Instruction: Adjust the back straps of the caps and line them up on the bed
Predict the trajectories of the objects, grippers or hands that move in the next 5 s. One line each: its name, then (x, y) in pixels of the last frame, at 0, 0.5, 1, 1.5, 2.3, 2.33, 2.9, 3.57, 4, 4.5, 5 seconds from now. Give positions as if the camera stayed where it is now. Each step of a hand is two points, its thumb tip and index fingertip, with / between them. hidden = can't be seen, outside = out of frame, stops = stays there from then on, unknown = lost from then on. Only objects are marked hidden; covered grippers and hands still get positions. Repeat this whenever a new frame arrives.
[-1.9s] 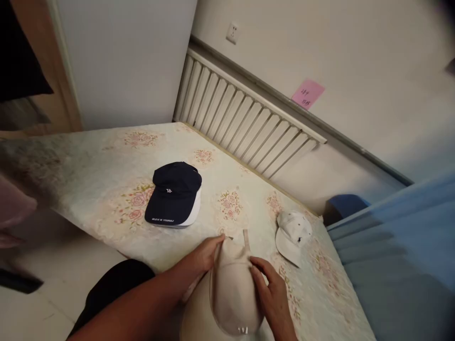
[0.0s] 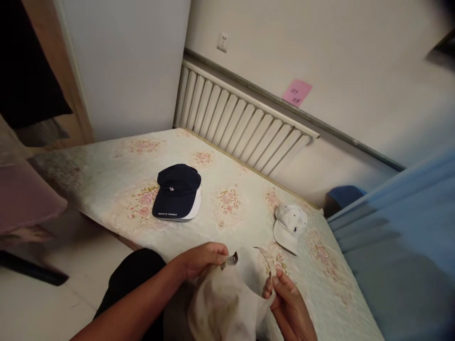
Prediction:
beige baseball cap: (226, 303) outside (287, 277) (261, 300) (261, 306) (262, 307) (261, 298) (249, 282) (250, 275) (239, 278) (235, 259)
left hand: (227, 261)/(227, 261) (279, 291)/(268, 274) (286, 241)/(283, 241) (272, 278)/(268, 278) (258, 273)/(268, 267) (259, 272)/(270, 262) (262, 274)/(255, 277) (236, 244)/(242, 237) (253, 288)/(251, 287) (239, 259)/(238, 264) (244, 299)/(246, 297)
right hand: (274, 277)/(273, 277) (329, 293)/(327, 299) (349, 263)/(344, 259) (280, 278)/(274, 277) (281, 280)/(275, 289) (281, 279)/(275, 290) (270, 287)/(270, 301) (262, 285)/(264, 299) (255, 287)/(253, 300) (251, 299)/(250, 307) (247, 298)/(244, 306)

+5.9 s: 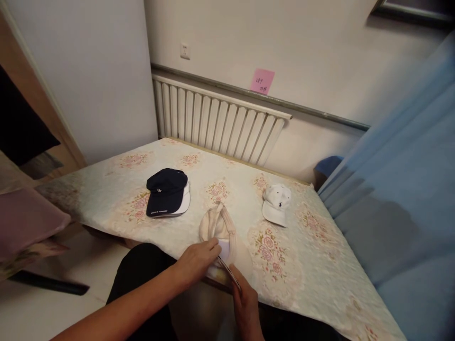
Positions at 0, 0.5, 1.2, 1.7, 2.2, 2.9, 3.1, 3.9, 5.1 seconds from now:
beige baseball cap: (222, 242) (227, 241) (232, 235) (236, 237) (236, 240) (241, 245) (246, 248) (245, 252) (247, 256)
left hand: (213, 256)/(218, 256) (226, 263)/(233, 269) (218, 252)/(221, 249) (222, 254)/(224, 246) (226, 262)/(229, 251) (227, 266)/(229, 255) (227, 272)/(231, 260) (223, 252)/(223, 248) (223, 268)/(226, 261)
right hand: (234, 282)/(229, 267) (225, 279)/(221, 262) (261, 256)/(260, 264) (262, 258)/(260, 267) (254, 263)/(253, 259) (258, 263)/(255, 258) (261, 261)/(257, 259) (256, 265)/(254, 264) (232, 271)/(225, 267)

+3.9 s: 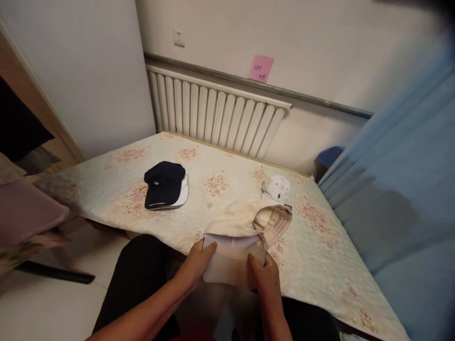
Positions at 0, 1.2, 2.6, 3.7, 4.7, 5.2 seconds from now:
beige baseball cap: (240, 241) (242, 244) (241, 253) (228, 241) (230, 243) (231, 249)
left hand: (218, 241)/(219, 237) (219, 256)/(222, 250) (220, 256)/(225, 253) (212, 247)/(214, 241) unknown
right hand: (251, 253)/(250, 253) (228, 259)/(220, 256) (220, 252)/(217, 245) (227, 265)/(222, 251) (238, 247)/(234, 248) (236, 253)/(236, 256)

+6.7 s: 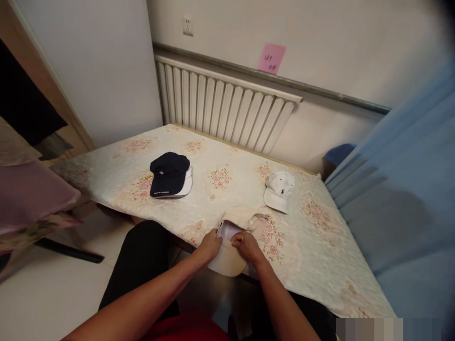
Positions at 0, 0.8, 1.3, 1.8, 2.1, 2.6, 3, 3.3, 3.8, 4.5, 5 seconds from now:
beige baseball cap: (232, 241) (232, 240) (232, 239) (232, 235) (233, 234) (238, 230) (241, 229) (245, 237) (240, 244) (238, 247) (238, 239)
left hand: (219, 237)/(221, 233) (219, 239)/(221, 234) (219, 239)/(222, 234) (218, 242)/(223, 238) (217, 243)/(222, 238) (228, 247)/(230, 243) (241, 261)/(240, 245) (222, 236)/(229, 246) (215, 234)/(227, 232) (214, 227)/(225, 226) (213, 218)/(224, 212)
right hand: (233, 243)/(231, 246) (232, 245)/(230, 246) (231, 243)/(230, 246) (226, 259)/(220, 242) (232, 259)/(228, 243) (232, 247)/(227, 235) (236, 237)/(234, 230) (261, 235)/(264, 223) (275, 242)/(268, 231) (284, 241)/(271, 234) (278, 247)/(280, 230)

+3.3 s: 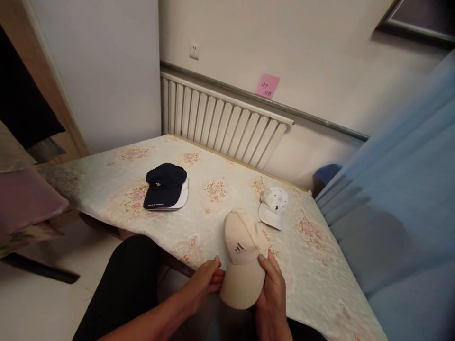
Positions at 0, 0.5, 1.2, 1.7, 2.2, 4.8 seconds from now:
beige baseball cap: (243, 256) (237, 263) (235, 266) (237, 258) (232, 214) (215, 227)
left hand: (219, 254)/(225, 265) (213, 251)/(224, 250) (212, 245)/(223, 243) (213, 236)/(223, 229) (212, 202)/(214, 199) (210, 224)/(218, 220)
right hand: (259, 254)/(261, 241) (273, 261)/(265, 249) (281, 260)/(268, 253) (277, 268)/(278, 250) (256, 216)/(257, 209) unknown

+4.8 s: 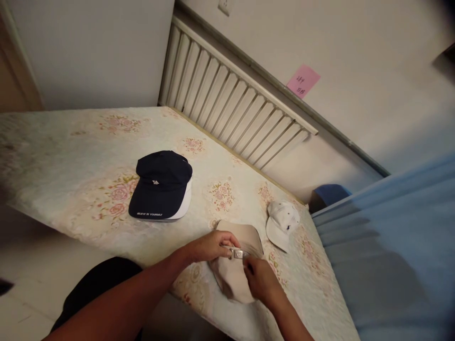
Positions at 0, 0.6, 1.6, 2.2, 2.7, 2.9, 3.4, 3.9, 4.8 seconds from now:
left hand: (230, 257)/(239, 251) (234, 255)/(239, 250) (237, 255)/(241, 248) (236, 244)/(237, 239) (235, 247)/(238, 242) (235, 248)/(238, 243) (237, 250)/(239, 244) stops

